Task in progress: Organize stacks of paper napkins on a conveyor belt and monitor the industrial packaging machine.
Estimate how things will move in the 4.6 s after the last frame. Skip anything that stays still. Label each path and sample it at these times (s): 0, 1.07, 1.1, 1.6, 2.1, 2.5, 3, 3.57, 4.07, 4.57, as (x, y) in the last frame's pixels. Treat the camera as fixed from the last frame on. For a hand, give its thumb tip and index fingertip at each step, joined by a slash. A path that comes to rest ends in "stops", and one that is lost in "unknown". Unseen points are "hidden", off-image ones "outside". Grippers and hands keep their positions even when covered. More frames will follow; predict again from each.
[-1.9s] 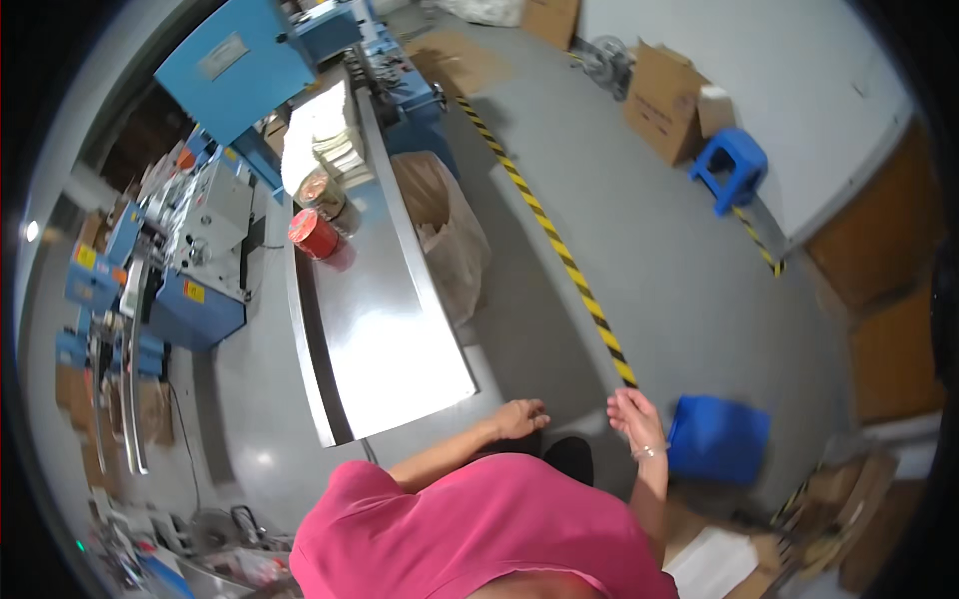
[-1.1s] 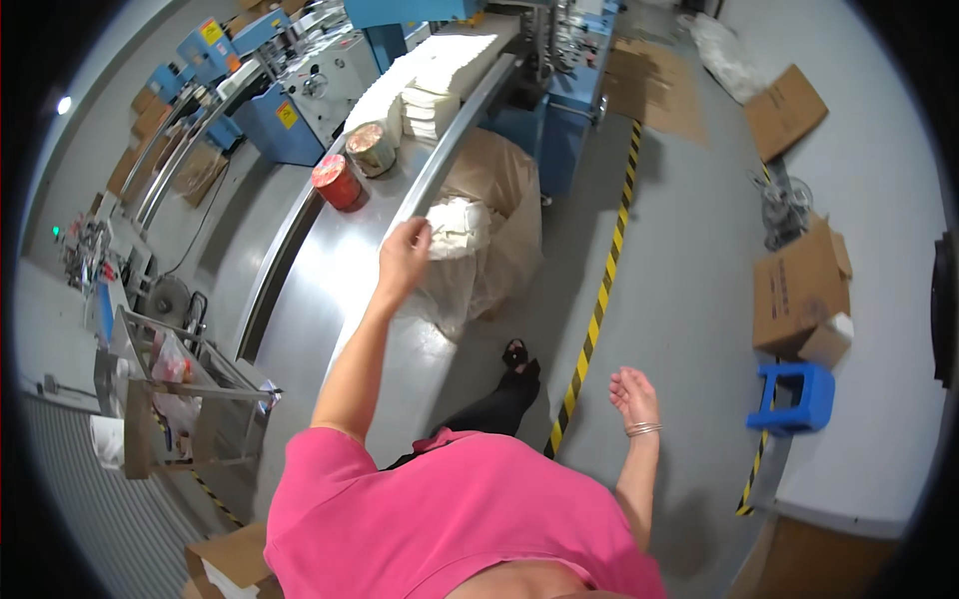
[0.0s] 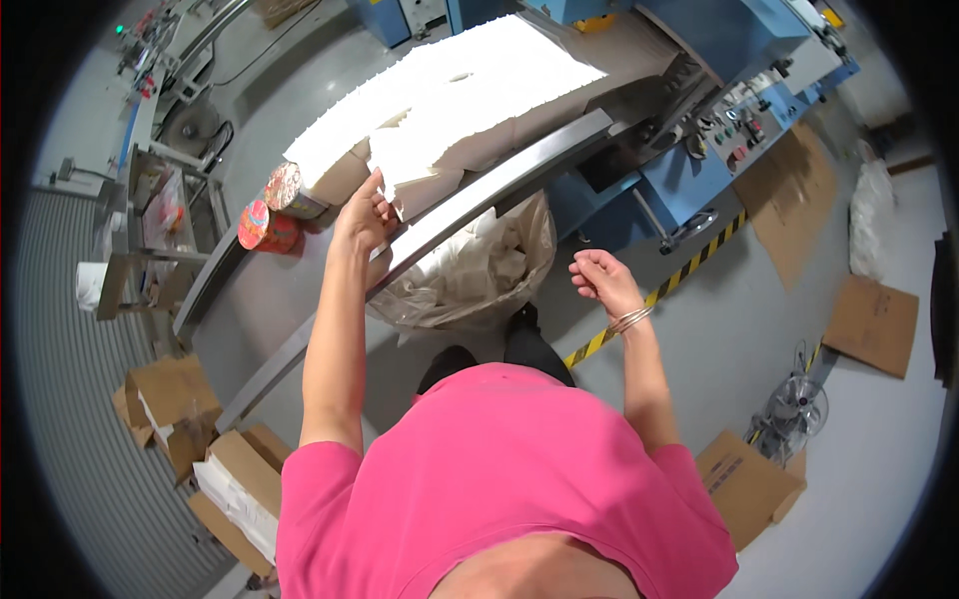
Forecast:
thick uneven stack of white napkins: (420, 162) (420, 162) (420, 162) (453, 142) (450, 141) (451, 141) (418, 154) (349, 207) (443, 334) hidden
left hand: (377, 171)/(386, 188) (449, 131)/(400, 134) (447, 128)/(399, 133) (458, 117)/(410, 132) (482, 111)/(407, 130) (490, 122)/(413, 129) (381, 154)/(365, 149) (299, 231)/(291, 220) (396, 333)/(407, 321) (519, 270)/(513, 276)
right hand: (582, 259)/(576, 257) (510, 110)/(518, 96) (511, 110)/(518, 95) (497, 114)/(506, 97) (502, 115)/(504, 98) (506, 114)/(505, 100) (512, 114)/(505, 116) (515, 123)/(509, 115) (513, 117)/(508, 105) (501, 120)/(499, 110)

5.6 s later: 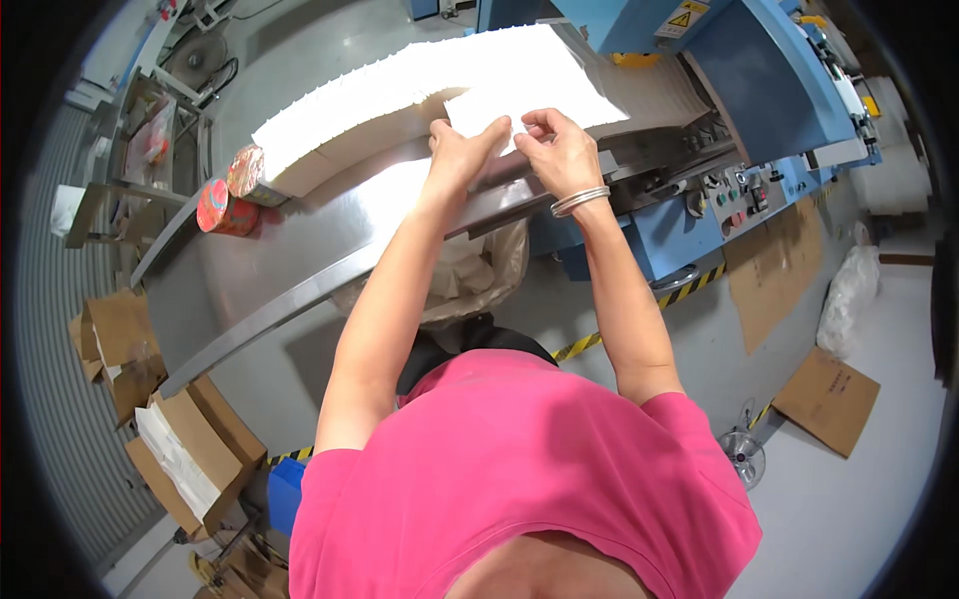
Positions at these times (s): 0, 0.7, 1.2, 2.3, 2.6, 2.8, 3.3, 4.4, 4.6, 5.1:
stack of white napkins: (482, 123) (400, 168) (432, 302) hidden hidden hidden hidden hidden hidden hidden
stack of white napkins: hidden (497, 137) (497, 137) (490, 133) (484, 129) (492, 124) (453, 147) hidden hidden hidden
left hand: (505, 122)/(451, 131) (369, 200)/(380, 166) (391, 301)/(409, 273) (500, 105)/(484, 119) (512, 107)/(494, 122) (522, 116)/(490, 129) (426, 150)/(433, 137) (440, 294)/(427, 293) (480, 284)/(482, 293) (504, 94)/(495, 114)
right hand: (518, 135)/(530, 120) (527, 138)/(513, 133) (513, 140)/(518, 130) (545, 126)/(552, 114) (531, 128)/(541, 117) (538, 126)/(540, 120) (544, 126)/(532, 121) (543, 126)/(548, 118) (540, 131)/(544, 122) (597, 124)/(606, 115)

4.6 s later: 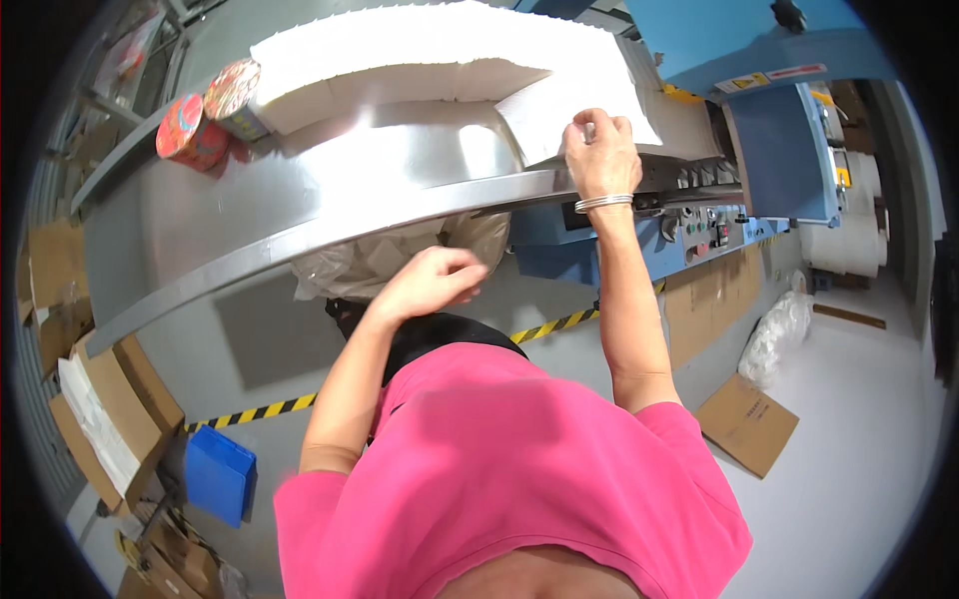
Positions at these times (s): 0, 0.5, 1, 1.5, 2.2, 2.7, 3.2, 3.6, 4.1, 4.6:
stack of white napkins: (535, 123) (535, 123) (535, 123) (535, 123) (540, 112) (503, 126) (439, 125) (453, 286) (400, 263) hidden
left hand: (476, 267)/(471, 276) (551, 82)/(524, 98) (565, 92)/(524, 101) (546, 81)/(528, 94) (577, 110)/(550, 113) (504, 118)/(493, 116) (399, 137)/(432, 125) (423, 276)/(434, 267) (401, 251)/(387, 248) (294, 180)/(296, 148)
right hand: (576, 129)/(582, 122) (633, 141)/(641, 134) (611, 211)/(614, 208) (611, 162)/(615, 157) (593, 125)/(598, 118) (591, 129)/(581, 118) (596, 127)/(583, 119) (580, 126)/(588, 126) (588, 127)/(583, 105) (575, 137)/(586, 107)

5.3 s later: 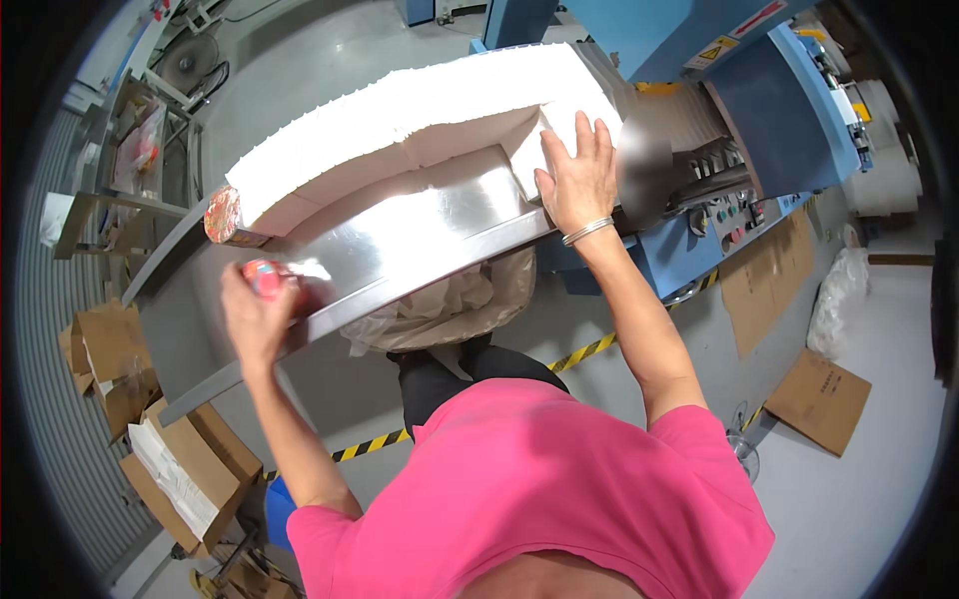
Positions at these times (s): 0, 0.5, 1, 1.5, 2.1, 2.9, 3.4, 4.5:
red patterned can: (279, 289) (486, 175) (471, 188) (503, 168) (497, 150) (487, 186) stops
left hand: (284, 281)/(233, 259) (498, 199)/(466, 147) (491, 211)/(453, 161) (515, 192)/(485, 137) (510, 172)/(486, 123) (605, 398)/(598, 379) (634, 380)/(619, 350) (646, 379)/(619, 373)
right hand: (544, 171)/(548, 134) (544, 168)/(544, 131) (551, 168)/(551, 131) (547, 168)/(546, 132) (643, 282)/(674, 241) (657, 389)/(660, 383) (680, 341)/(681, 336) (670, 381)/(678, 354)

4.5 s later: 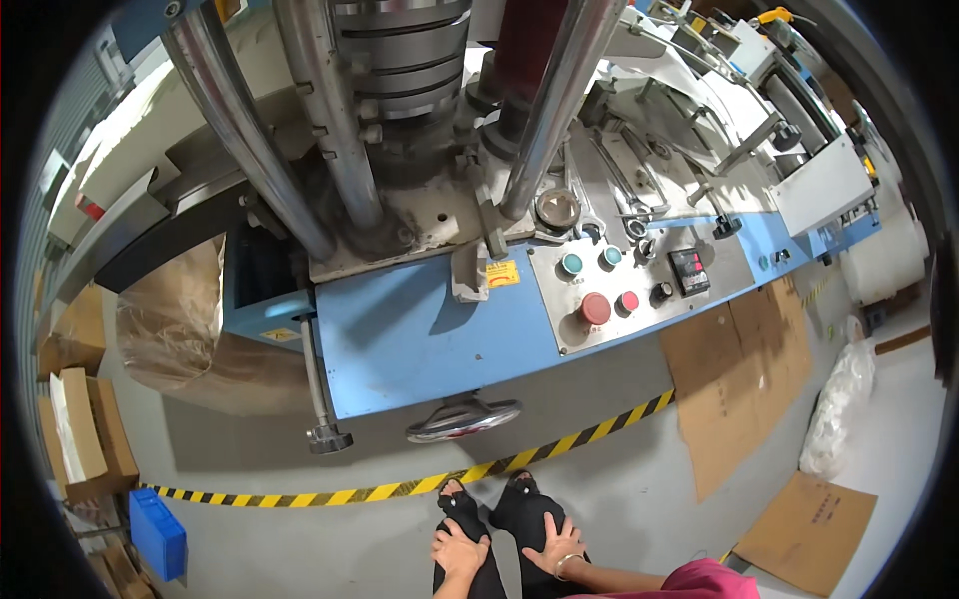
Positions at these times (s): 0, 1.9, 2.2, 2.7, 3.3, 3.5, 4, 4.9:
black adjustment knob: (727, 228) (727, 228) (726, 231) (713, 253) (728, 233) (726, 232) (732, 228) (733, 224)
left hand: (485, 540)/(442, 523) (617, 25)/(610, 24) (613, 62)/(611, 59) (601, 71)/(594, 74) (595, 79)/(585, 75) (572, 72)/(560, 68) (549, 73)/(551, 79) (576, 56)/(567, 62)
right hand: (523, 553)/(551, 515) (712, 254)/(693, 266) (711, 252)/(694, 259) (688, 266)/(673, 273) (694, 250)/(689, 255) (692, 250)/(686, 250) (695, 269)/(707, 238) (682, 250)/(710, 232)

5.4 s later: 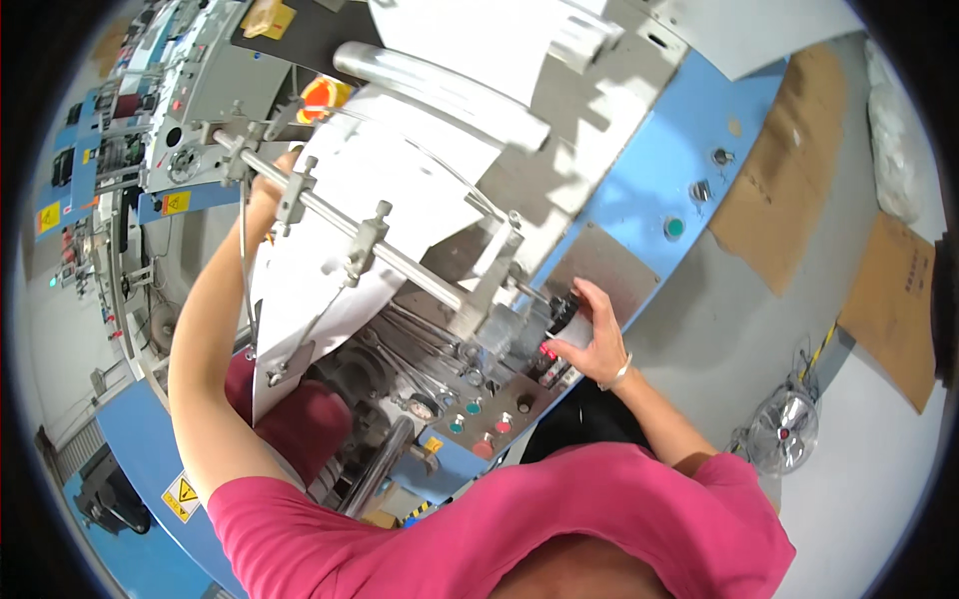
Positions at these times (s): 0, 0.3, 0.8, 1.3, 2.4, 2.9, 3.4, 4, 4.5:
left hand: (305, 170)/(304, 163) (319, 176)/(314, 142) (230, 170)/(224, 166) (597, 462)/(587, 458) (602, 460)/(577, 461) (593, 456)/(570, 450) (531, 493)/(537, 488) (364, 547)/(363, 542) (283, 537)/(276, 535)
right hand: (550, 346)/(581, 283) (558, 348)/(585, 290) (560, 328)/(583, 281) (600, 407)/(603, 393) unknown

